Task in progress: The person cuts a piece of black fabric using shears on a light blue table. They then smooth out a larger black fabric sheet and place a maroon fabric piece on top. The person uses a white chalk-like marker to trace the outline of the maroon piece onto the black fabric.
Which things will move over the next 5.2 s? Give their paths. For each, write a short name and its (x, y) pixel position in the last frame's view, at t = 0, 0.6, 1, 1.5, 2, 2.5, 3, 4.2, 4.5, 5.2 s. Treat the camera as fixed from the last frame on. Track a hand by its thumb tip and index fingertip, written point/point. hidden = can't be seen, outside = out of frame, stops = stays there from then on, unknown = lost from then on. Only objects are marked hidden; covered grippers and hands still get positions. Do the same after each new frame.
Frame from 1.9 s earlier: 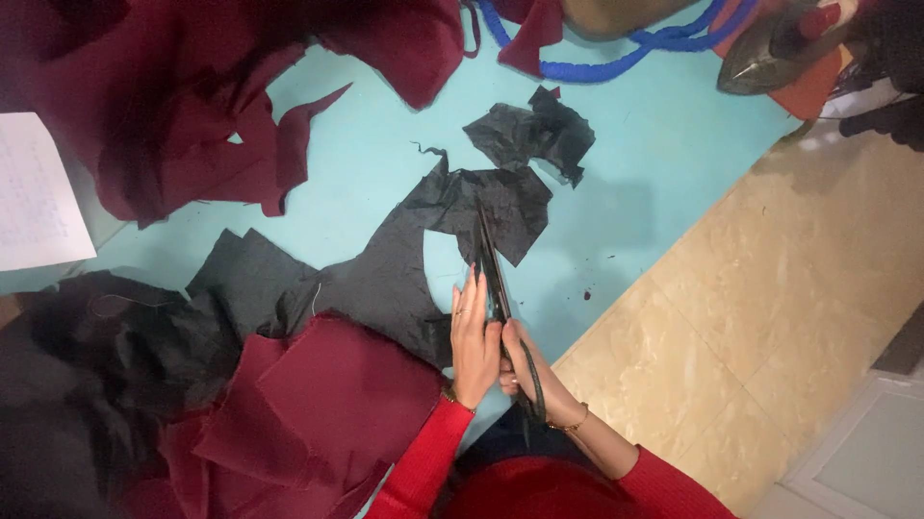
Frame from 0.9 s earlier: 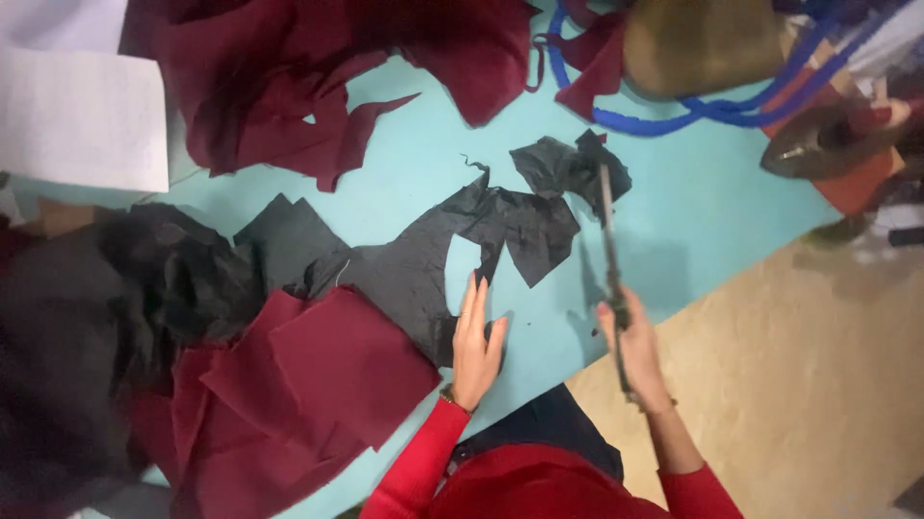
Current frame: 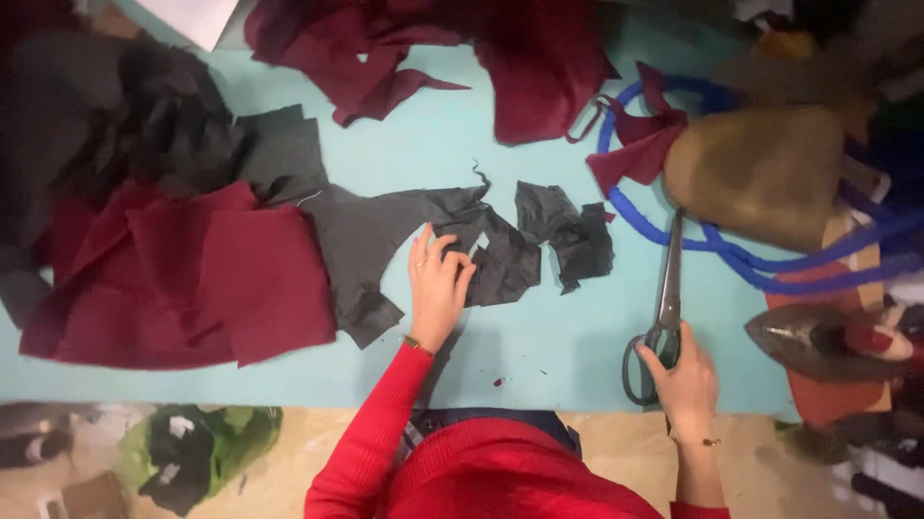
large tailor's shears: (668, 314) (662, 307) (673, 318) (673, 318) (673, 318) (673, 318) (676, 317) (414, 361) (407, 305) (617, 341)
small black cut fabric piece: (370, 317) (378, 318) (518, 329) (648, 194) (741, 48) stops
left hand: (468, 263)/(465, 269) (357, 314)/(355, 316) (499, 333)/(501, 319) (505, 314)/(505, 295) (542, 368)/(551, 358) unknown
right hand: (640, 350)/(683, 324) (638, 312)/(660, 277) (506, 341)/(498, 305) (678, 186)/(679, 196) (792, 97)/(802, 83) (592, 276)/(602, 254) (652, 338)/(685, 318) (434, 380)/(402, 380) (414, 304)/(394, 328) (578, 353)/(625, 343)

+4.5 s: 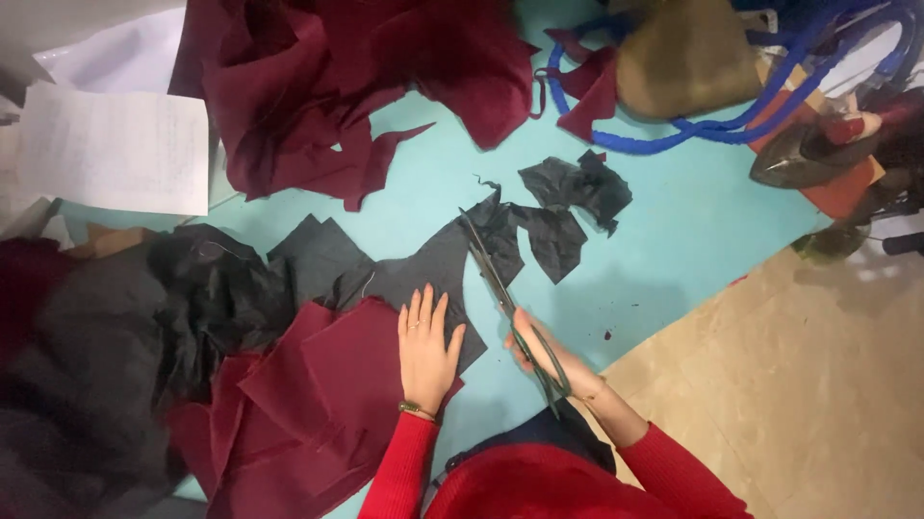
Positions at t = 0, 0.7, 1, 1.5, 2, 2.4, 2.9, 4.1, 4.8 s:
large tailor's shears: (511, 310) (673, 242) (687, 215) (663, 200) (663, 200) hidden hidden (669, 203) (649, 167)
large black fabric sheet: (224, 296) (193, 316) stops
bunch of black fabric scraps: (563, 202) (563, 202) (553, 212) (554, 214) (477, 350) outside hidden hidden hidden
left hand: (465, 325)/(445, 295) (501, 295)/(470, 266) (527, 246)/(509, 220) (571, 261)/(549, 228) (480, 375)/(479, 356) outside outside (394, 387)/(359, 385) (406, 404)/(366, 396)
right hand: (517, 304)/(503, 338) (650, 269)/(676, 241) (674, 250)/(691, 205) (588, 229)/(577, 190) (524, 285)/(508, 270) (446, 344)/(437, 335) (441, 412)/(436, 391) (649, 233)/(666, 209) (481, 368)/(456, 304)

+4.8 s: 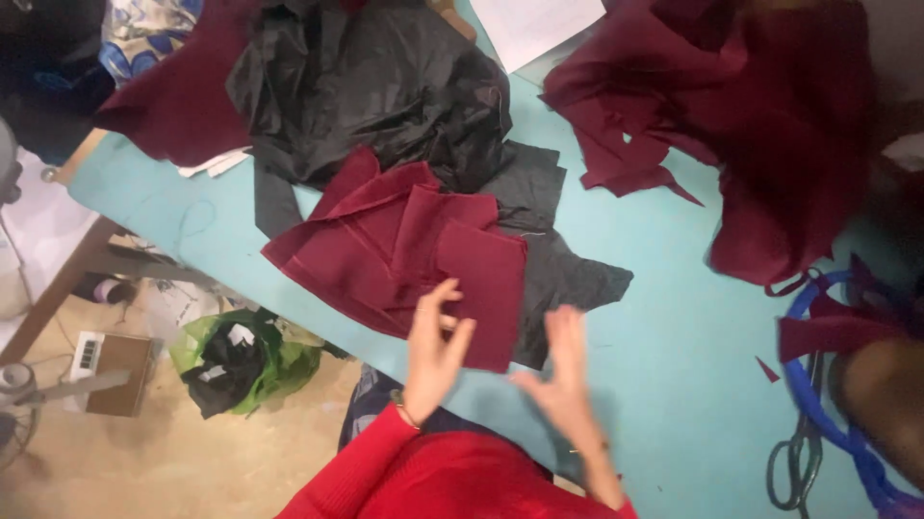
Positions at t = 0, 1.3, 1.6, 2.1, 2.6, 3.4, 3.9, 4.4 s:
large black fabric sheet: (390, 101) (390, 101) (390, 101) (390, 101) (415, 176) (429, 189) (562, 271) (565, 268)
stack of maroon fabric pieces: (404, 257) (414, 285) (359, 222) outside outside stops
left hand: (467, 323)/(456, 285) (297, 228)/(301, 187) (312, 189)/(307, 153) outside (391, 137)/(384, 126) (404, 135)/(412, 125) (450, 219)/(462, 196) (490, 207)/(499, 193)
right hand: (520, 369)/(560, 315) (459, 326)/(440, 318) (356, 296)/(396, 222) (487, 282)/(498, 263) (536, 277)/(560, 264) (613, 310)/(623, 303) outside (693, 316)/(705, 306)

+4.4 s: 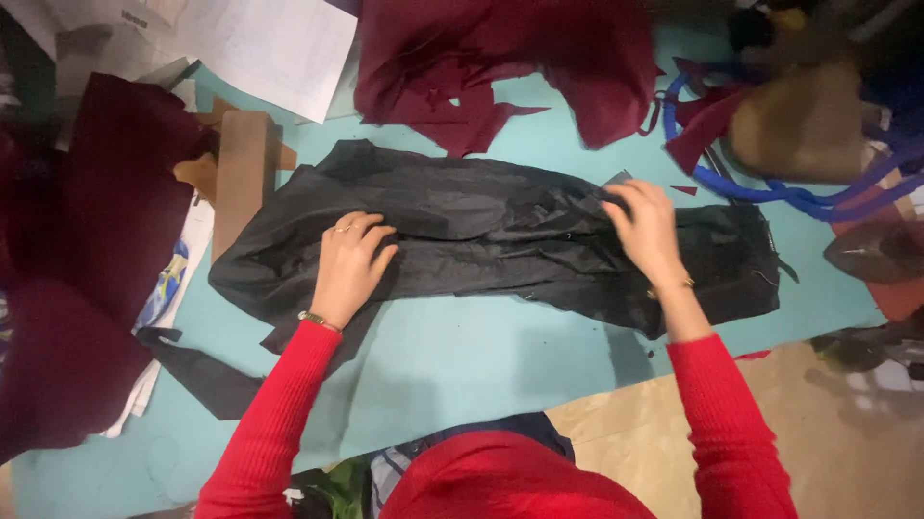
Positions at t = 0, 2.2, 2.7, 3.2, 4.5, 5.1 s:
large black fabric sheet: (491, 238) (293, 79) (283, 87) (387, 33) (455, 242) (455, 262)
left hand: (395, 248)/(392, 232) outside unknown
right hand: (605, 204)/(608, 190) (516, 84)/outside outside outside (691, 279)/(676, 254) (705, 270)/(713, 255)

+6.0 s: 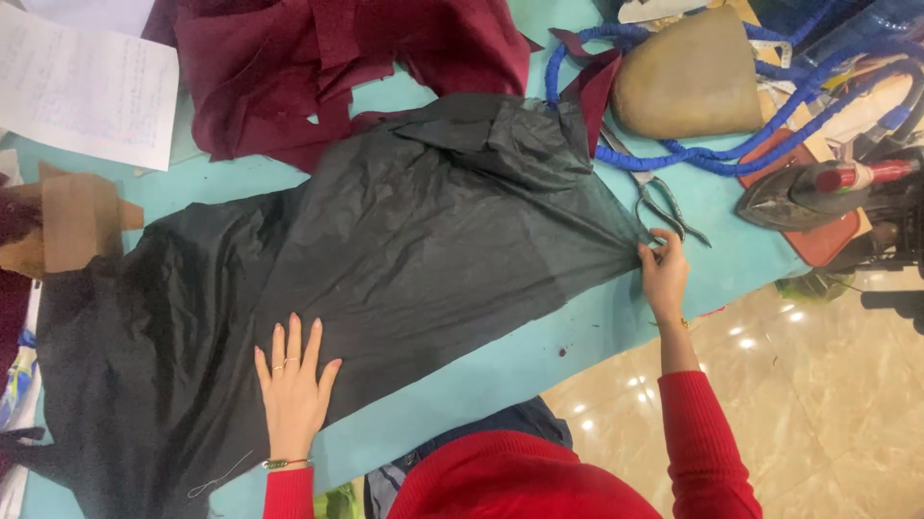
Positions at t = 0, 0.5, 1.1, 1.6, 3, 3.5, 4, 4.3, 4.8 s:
large black fabric sheet: (354, 274) (339, 281) (356, 277) (337, 310) (315, 306) stops
wooden tailor's block: (79, 219) (79, 219) (79, 219) (79, 219) (79, 219) (95, 225) (7, 235) (9, 227) (9, 227)
left hand: (338, 363)/(317, 322) (412, 340)/(381, 305) (88, 409)/(41, 426) (89, 410)/(42, 413) outside (151, 242)/(72, 244) (68, 201)/outside (182, 239)/(163, 236) (146, 248)/(114, 212)
right hand: (644, 246)/(651, 235) (548, 209)/(548, 192) (448, 235)/(451, 206) (452, 236)/(456, 203) (403, 258)/(416, 222) (405, 261)/(416, 223) (406, 259)/(419, 220) (410, 256)/(423, 218) (412, 254)/(426, 217)

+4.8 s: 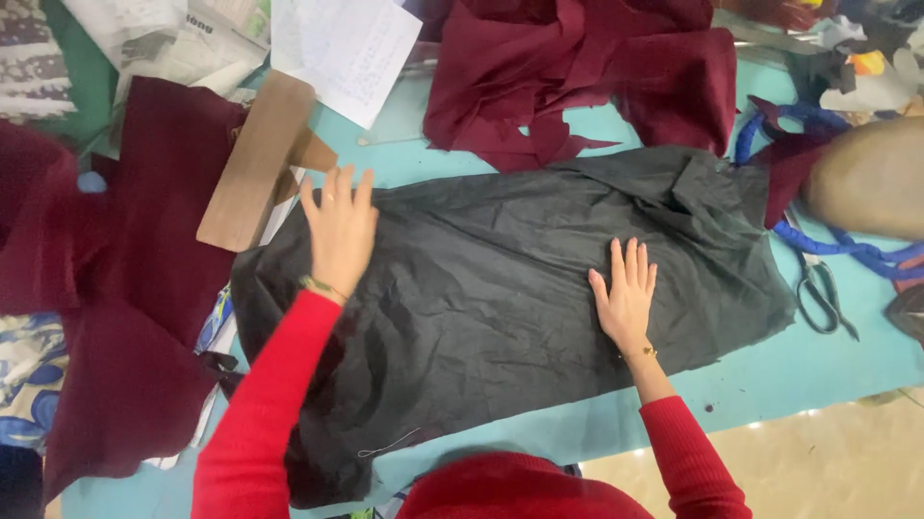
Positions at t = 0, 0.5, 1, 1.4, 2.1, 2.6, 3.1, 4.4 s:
large black fabric sheet: (498, 296) (493, 298) (486, 290) (473, 301) (436, 348) stops
long maroon fabric panel: (144, 281) (144, 281) (144, 281) (144, 281) (144, 281) (144, 281) (155, 260) (132, 233)
left hand: (372, 211)/(368, 174) (483, 383)/(475, 332) (409, 438)/(366, 376) (352, 462)/(300, 407) (305, 492)/(282, 502) (227, 505)/(216, 508) (165, 292)/(102, 292) (31, 208)/(17, 203)
right hand: (592, 273)/(614, 241) (639, 236)/(657, 218) (625, 298)/(643, 270) (747, 317)/(774, 309) (443, 380)/(430, 350) (398, 432)/(371, 413) (459, 381)/(448, 366) (482, 374)/(476, 355)

